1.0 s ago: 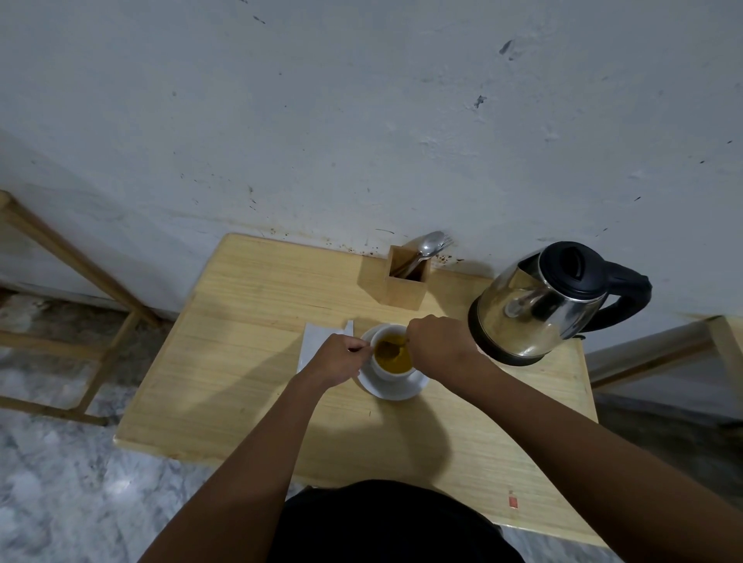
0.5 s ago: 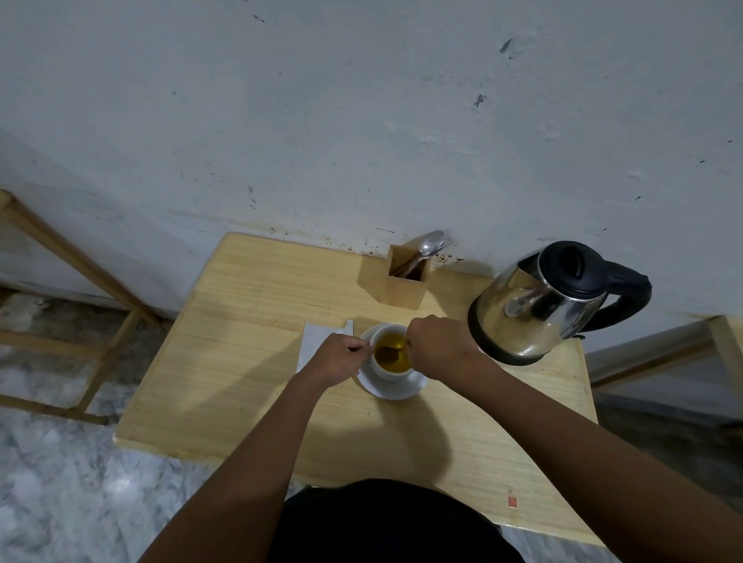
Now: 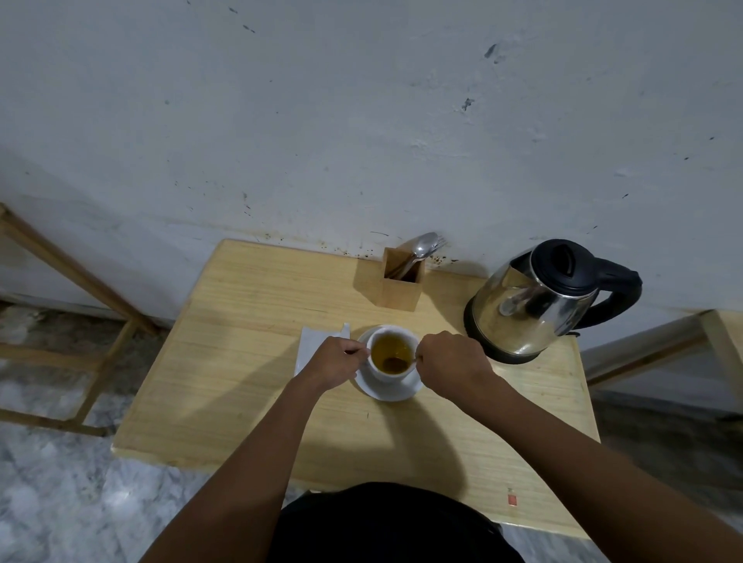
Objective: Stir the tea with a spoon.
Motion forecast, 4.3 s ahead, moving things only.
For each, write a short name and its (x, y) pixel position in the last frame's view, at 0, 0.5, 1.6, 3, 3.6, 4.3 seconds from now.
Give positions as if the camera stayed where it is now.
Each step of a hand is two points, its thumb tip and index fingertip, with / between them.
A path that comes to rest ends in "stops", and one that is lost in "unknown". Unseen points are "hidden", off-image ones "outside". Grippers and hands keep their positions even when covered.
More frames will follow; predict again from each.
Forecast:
metal spoon: (410, 361) (418, 358) (426, 361) (446, 381) stops
right hand: (431, 351)/(429, 354) (438, 368)/(432, 359) (442, 377)/(437, 366) (453, 393)/(445, 406) (448, 395)/(451, 393) (449, 393)/(450, 395)

